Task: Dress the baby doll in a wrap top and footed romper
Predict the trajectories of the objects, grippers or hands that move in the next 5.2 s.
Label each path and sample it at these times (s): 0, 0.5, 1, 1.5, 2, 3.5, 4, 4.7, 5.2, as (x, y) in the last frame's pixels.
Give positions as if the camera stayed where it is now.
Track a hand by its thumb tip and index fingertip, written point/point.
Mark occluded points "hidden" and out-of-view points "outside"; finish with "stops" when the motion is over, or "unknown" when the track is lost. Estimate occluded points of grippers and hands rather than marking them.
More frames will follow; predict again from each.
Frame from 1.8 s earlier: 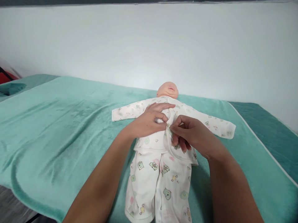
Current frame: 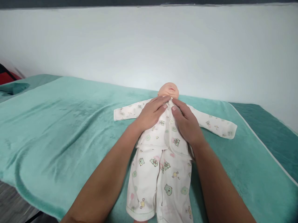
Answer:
left hand: (166, 105)/(173, 98) (167, 104)/(173, 97) (166, 105)/(174, 97) (166, 105)/(173, 99) (154, 102)/(158, 98) (112, 108)/(110, 99) (115, 106)/(108, 97) (111, 109)/(110, 101) (114, 106)/(111, 102)
right hand: (173, 108)/(171, 100) (174, 102)/(170, 101) (176, 103)/(169, 101) (174, 104)/(168, 99) (173, 109)/(169, 99) (224, 128)/(228, 126) unknown

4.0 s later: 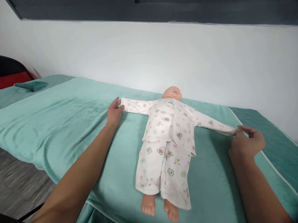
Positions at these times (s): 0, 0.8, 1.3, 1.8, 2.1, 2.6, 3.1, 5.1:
left hand: (125, 105)/(119, 97) (121, 107)/(120, 101) (124, 105)/(121, 102) (123, 104)/(121, 103) (122, 104)/(121, 103) (117, 104)/(117, 104) (122, 109)/(124, 114) unknown

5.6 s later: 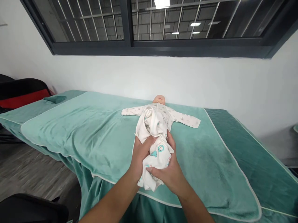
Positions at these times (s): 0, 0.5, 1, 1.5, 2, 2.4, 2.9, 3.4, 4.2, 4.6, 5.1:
white printed baby top: (165, 115) (165, 115) (165, 115) (165, 115) (165, 115) (165, 115) (165, 115) (165, 115) (154, 112) (155, 112) (155, 109)
white romper with teal print: (153, 146) (207, 129) (201, 139) (209, 148) stops
left hand: (158, 133)/(152, 125) (157, 157)/(161, 147) (152, 162)/(158, 156) (161, 162)/(163, 158) (160, 162)/(164, 157) (161, 165)/(157, 151) (156, 161)/(159, 160) (152, 159)/(155, 156) (156, 104)/(160, 104) (156, 105)/(161, 105) (156, 107)/(158, 108)
right hand: (147, 164)/(166, 128) (196, 137)/(214, 124) (195, 144)/(203, 134) (163, 163)/(161, 156) (167, 162)/(166, 163) (165, 165)/(166, 168) (161, 164)/(165, 165) (166, 163)/(168, 166) (162, 105)/(160, 105) (162, 106)/(160, 102) (165, 110)/(159, 109)

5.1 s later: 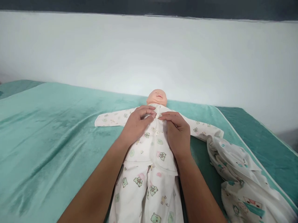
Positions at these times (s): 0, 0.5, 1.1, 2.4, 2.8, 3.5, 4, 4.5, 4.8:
white printed baby top: (155, 136) (154, 135) (155, 136) (152, 140) (152, 141) (153, 140) (152, 142) (144, 134) (188, 149)
left hand: (154, 115)/(157, 116) (155, 115)/(160, 115) (152, 117)/(164, 118) (155, 131)/(153, 131) (152, 131)/(152, 131) (157, 131)/(162, 133) (158, 131)/(157, 135) (147, 114)/(140, 117) (123, 112)/(117, 110)
right hand: (170, 121)/(160, 121) (170, 120)/(160, 120) (166, 118)/(161, 115) (162, 117)/(158, 123) (158, 118)/(156, 123) (164, 115)/(163, 118) (162, 116)/(161, 119) (170, 113)/(167, 116) (188, 119)/(186, 120)

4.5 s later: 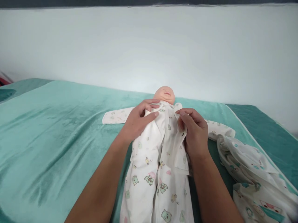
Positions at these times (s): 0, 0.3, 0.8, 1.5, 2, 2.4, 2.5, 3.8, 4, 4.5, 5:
baby doll: (164, 97) (164, 97) (164, 97) (164, 97) (164, 97) (164, 97) (163, 97) (171, 98) (170, 98) (177, 96) (168, 96)
white printed baby top: (153, 133) (197, 149) (203, 129) (195, 143) (193, 148) (194, 148) (194, 148) (140, 135) (137, 135) (144, 135) (138, 135)
left hand: (156, 113)/(149, 116) (130, 110)/(124, 108) (145, 107)/(150, 106) (129, 110)/(136, 109) (135, 118)/(137, 108) (133, 117)/(135, 107) (132, 117)/(135, 107) (132, 117)/(132, 110) (132, 117)/(132, 111) (134, 116)/(129, 115) (126, 113)/(126, 111)
right hand: (181, 111)/(177, 114) (198, 118)/(195, 119) (180, 115)/(172, 108) (198, 120)/(189, 112) (183, 115)/(172, 104) (181, 123)/(173, 109) (181, 123)/(174, 109) (143, 115)/(144, 111) (136, 116)/(137, 114) (142, 110)/(146, 108) (140, 108)/(138, 104)

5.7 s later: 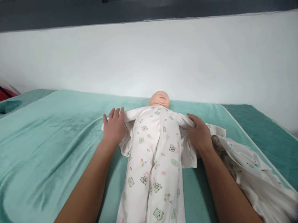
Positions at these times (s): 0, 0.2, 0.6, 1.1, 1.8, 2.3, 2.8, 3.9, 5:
baby doll: (160, 101) (160, 101) (159, 102) (153, 100) (145, 99) (149, 103) (150, 114) stops
white printed baby top: (189, 151) (187, 150) (186, 149) (184, 140) (181, 141) (182, 145) stops
white printed baby pants: (154, 165) (154, 165) (154, 165) (154, 165) (154, 165) (154, 165) (145, 169) (146, 201) (140, 216)
left hand: (121, 122)/(125, 108) (156, 120)/(161, 114) (185, 127)/(184, 125) (175, 121)/(177, 117) (166, 117)/(170, 114) (180, 125)/(181, 119) (137, 115)/(137, 110) (135, 125)/(128, 138) (135, 171)/(131, 158)
right hand: (191, 126)/(188, 114) (190, 126)/(189, 118) (190, 123)/(188, 118) (198, 125)/(192, 118) (203, 124)/(207, 116) (205, 121)/(211, 117) (172, 120)/(170, 116) (164, 132)/(176, 141) (157, 180)/(164, 169)

